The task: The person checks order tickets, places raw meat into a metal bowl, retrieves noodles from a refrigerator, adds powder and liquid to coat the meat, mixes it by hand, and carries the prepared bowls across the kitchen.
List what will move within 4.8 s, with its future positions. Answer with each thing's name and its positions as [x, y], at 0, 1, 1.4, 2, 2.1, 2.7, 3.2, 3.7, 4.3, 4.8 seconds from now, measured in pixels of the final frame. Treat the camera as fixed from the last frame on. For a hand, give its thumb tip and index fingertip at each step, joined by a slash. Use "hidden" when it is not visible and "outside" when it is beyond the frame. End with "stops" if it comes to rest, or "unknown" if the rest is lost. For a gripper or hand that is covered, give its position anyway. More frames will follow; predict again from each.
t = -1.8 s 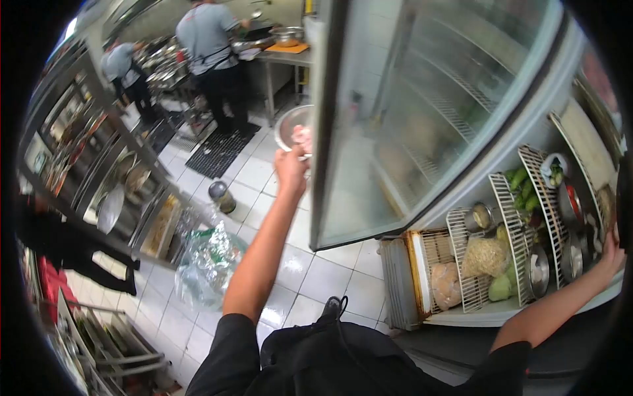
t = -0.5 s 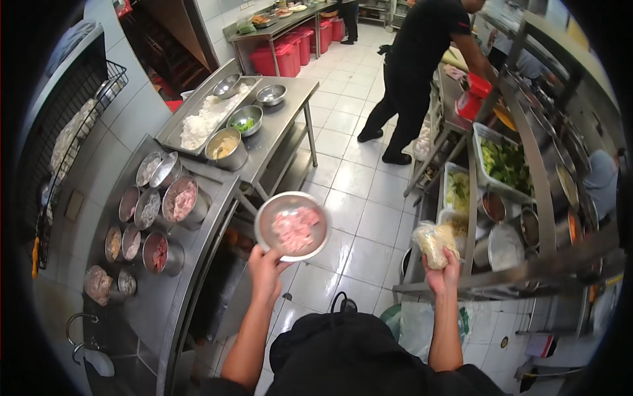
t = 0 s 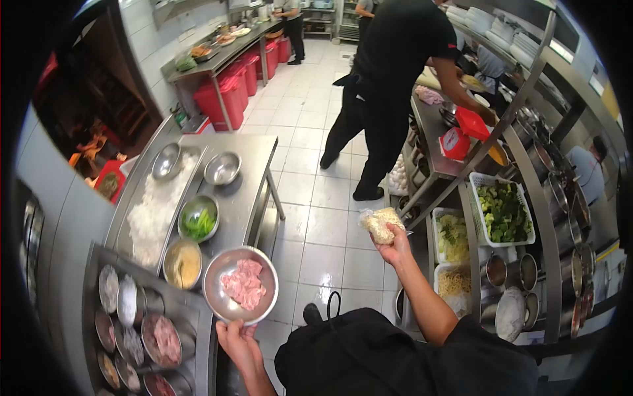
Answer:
steel bowl of pink raw meat: [241, 285] [299, 81] [348, 51] [387, 31] [394, 31] [418, 50] [417, 44] [417, 44] hidden hidden
plastic bag of noodles: [382, 225] [438, 125] stops
steel mixing bowl: hidden [455, 111] [455, 111] [455, 111] [455, 111] [455, 111] [455, 111] [455, 111] [457, 98] [463, 92]
left hand: [238, 320]/[232, 320] [288, 93]/[284, 93] [335, 58]/[333, 58] [379, 37]/[378, 37] [388, 37]/[386, 37] [414, 53]/[415, 54] [441, 60]/[442, 62] [458, 107]/[461, 108] [462, 93]/[464, 94] [459, 84]/[465, 86]
right hand: [389, 224]/[385, 218] [427, 128]/[423, 130] [401, 158]/[399, 159] [397, 145]/[396, 148] [396, 139]/[395, 142] [369, 114]/[369, 117] [345, 112]/[344, 115] [335, 128]/[333, 133] [384, 160]/[382, 167] [383, 197]/[378, 200]

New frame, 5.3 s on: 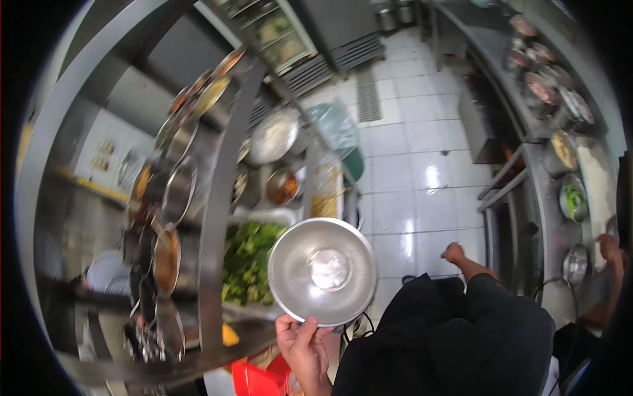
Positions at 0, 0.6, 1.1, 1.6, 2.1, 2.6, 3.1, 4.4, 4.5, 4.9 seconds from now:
steel mixing bowl: [322, 272] [383, 121] [472, 43] [537, 45] [565, 71] [568, 75] [472, 78] [354, 271] [353, 270] [360, 277]
pale raw meat pieces: hidden hidden hidden hidden [590, 104] [567, 70] [471, 75] [357, 272] [356, 269] [363, 277]
left hand: [310, 319]/[298, 314] [364, 152]/[356, 149] [454, 41]/[448, 37] [526, 38]/[522, 34] [558, 64]/[555, 59] [559, 67]/[556, 62] [463, 85]/[455, 83] [387, 290]/[386, 297] [387, 287]/[386, 295] [397, 291]/[397, 300]
right hand: [440, 255]/[447, 251] [445, 102]/[452, 99] [569, 86]/[578, 95] [574, 99]/[582, 105] [589, 97]/[592, 98] [573, 66]/[573, 65] [505, 40]/[503, 38] [467, 160]/[468, 157] [461, 158]/[462, 156] [430, 159]/[429, 157]

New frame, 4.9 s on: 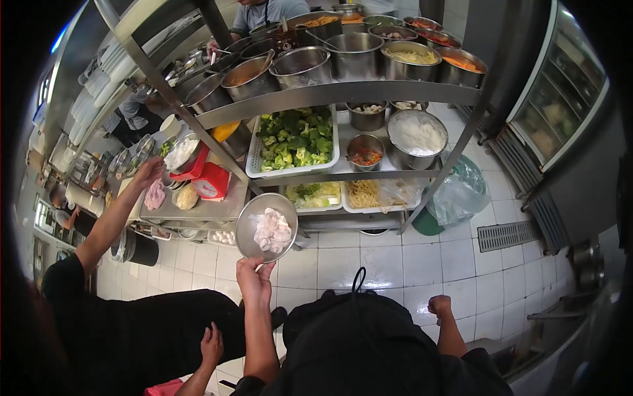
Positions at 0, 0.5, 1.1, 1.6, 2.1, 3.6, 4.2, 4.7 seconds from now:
steel mixing bowl: [267, 228] [276, 221] [168, 157] [182, 152] [185, 149] [467, 216] [454, 214] [445, 208]
pale raw meat pieces: [272, 231] [281, 224] [173, 161] [186, 155] [185, 152] [455, 207] [444, 207] [436, 203]
left hand: [258, 259]/[252, 259] [264, 254]/[259, 252] [166, 178]/[166, 178] [179, 165]/[179, 166] [174, 163]/[175, 166] [451, 218]/[444, 212] [438, 219]/[430, 215] [429, 218]/[422, 216]
right hand: [425, 305]/[427, 305] [426, 315]/[427, 315] [426, 316]/[427, 316] [405, 319]/[407, 322] [407, 268]/[406, 274] [460, 216]/[467, 199] [448, 216]/[451, 198] [435, 215]/[445, 196]

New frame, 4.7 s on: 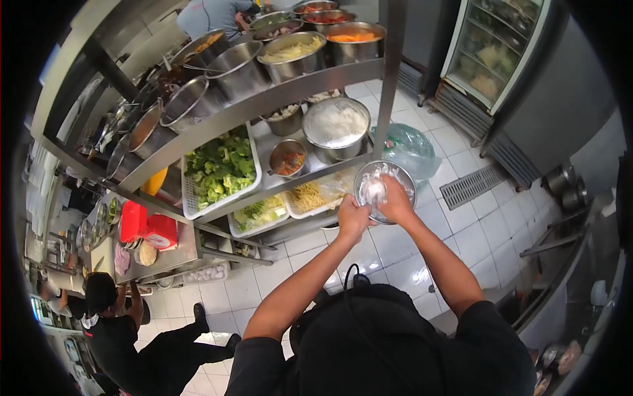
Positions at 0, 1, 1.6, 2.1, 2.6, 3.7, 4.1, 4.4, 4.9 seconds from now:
steel mixing bowl: [384, 192] [353, 210] [334, 202] [365, 224] [394, 228] [364, 213] [360, 212] [369, 188] [395, 203]
pale raw meat pieces: [374, 189] [345, 203] [334, 206] [362, 229] [390, 231] [365, 215] [360, 213] [364, 192] [391, 205]
translucent white squeeze bottle: hidden hidden hidden hidden hidden [275, 216] [272, 237] [276, 236] hidden
left hand: [370, 208]/[361, 208] [332, 216]/[331, 209] [302, 218]/[302, 208] unknown
right hand: [377, 202]/[381, 180] [354, 213]/[357, 194] [366, 189]/[377, 176] [388, 232]/[391, 231] [420, 240]/[419, 243] [394, 219]/[394, 216] [388, 223]/[384, 218] [391, 210]/[393, 201] [415, 225]/[412, 219]

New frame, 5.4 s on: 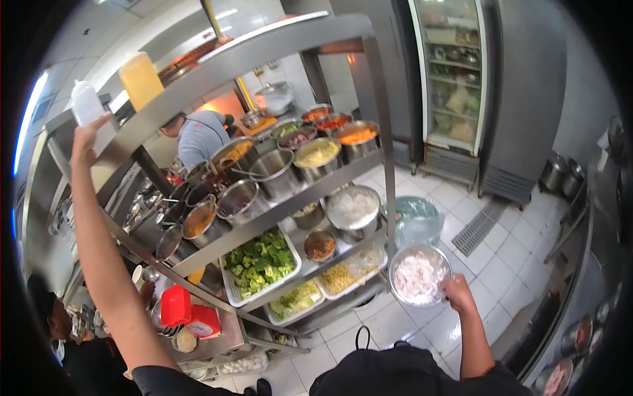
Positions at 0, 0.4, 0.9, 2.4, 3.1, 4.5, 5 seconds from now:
steel mixing bowl: [420, 275] [406, 266] [404, 256] [456, 249] [408, 253] [390, 251] [467, 248]
pale raw meat pieces: [418, 277] [404, 268] [399, 252] [450, 254] [402, 253] [390, 253] [458, 244]
left hand: [106, 115]/[105, 116] [322, 260]/[313, 250] [393, 274]/[386, 274] [445, 260]/[441, 255] [398, 270]/[391, 267] [380, 267]/[373, 264] [454, 260]/[452, 253]
right hand: [441, 285]/[438, 284] [429, 266]/[426, 265] [396, 266]/[412, 250] [457, 265]/[454, 257] [411, 258]/[402, 247] [388, 222]/[380, 218] [463, 248]/[463, 235]

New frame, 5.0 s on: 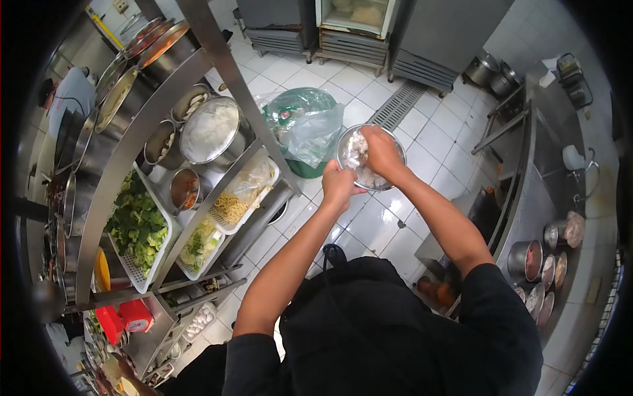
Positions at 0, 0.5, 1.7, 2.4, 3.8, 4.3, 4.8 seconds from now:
steel mixing bowl: [371, 157] [365, 160] [328, 150] [339, 156] [315, 170] [327, 176] [264, 218]
pale raw meat pieces: [357, 151] [357, 156] [320, 149] [326, 153] [311, 169] [310, 174] [251, 212]
left hand: [353, 176]/[350, 166] [349, 179]/[344, 171] [314, 175]/[308, 167] [325, 179]/[317, 174] [305, 192]/[299, 184] [312, 199]/[306, 192] [262, 242]/[254, 240]
right hand: [366, 156]/[363, 140] [362, 176]/[360, 161] [336, 166]/[329, 153] [333, 159]/[326, 142] [327, 167]/[314, 144] [322, 181]/[310, 157] [261, 201]/[234, 183]

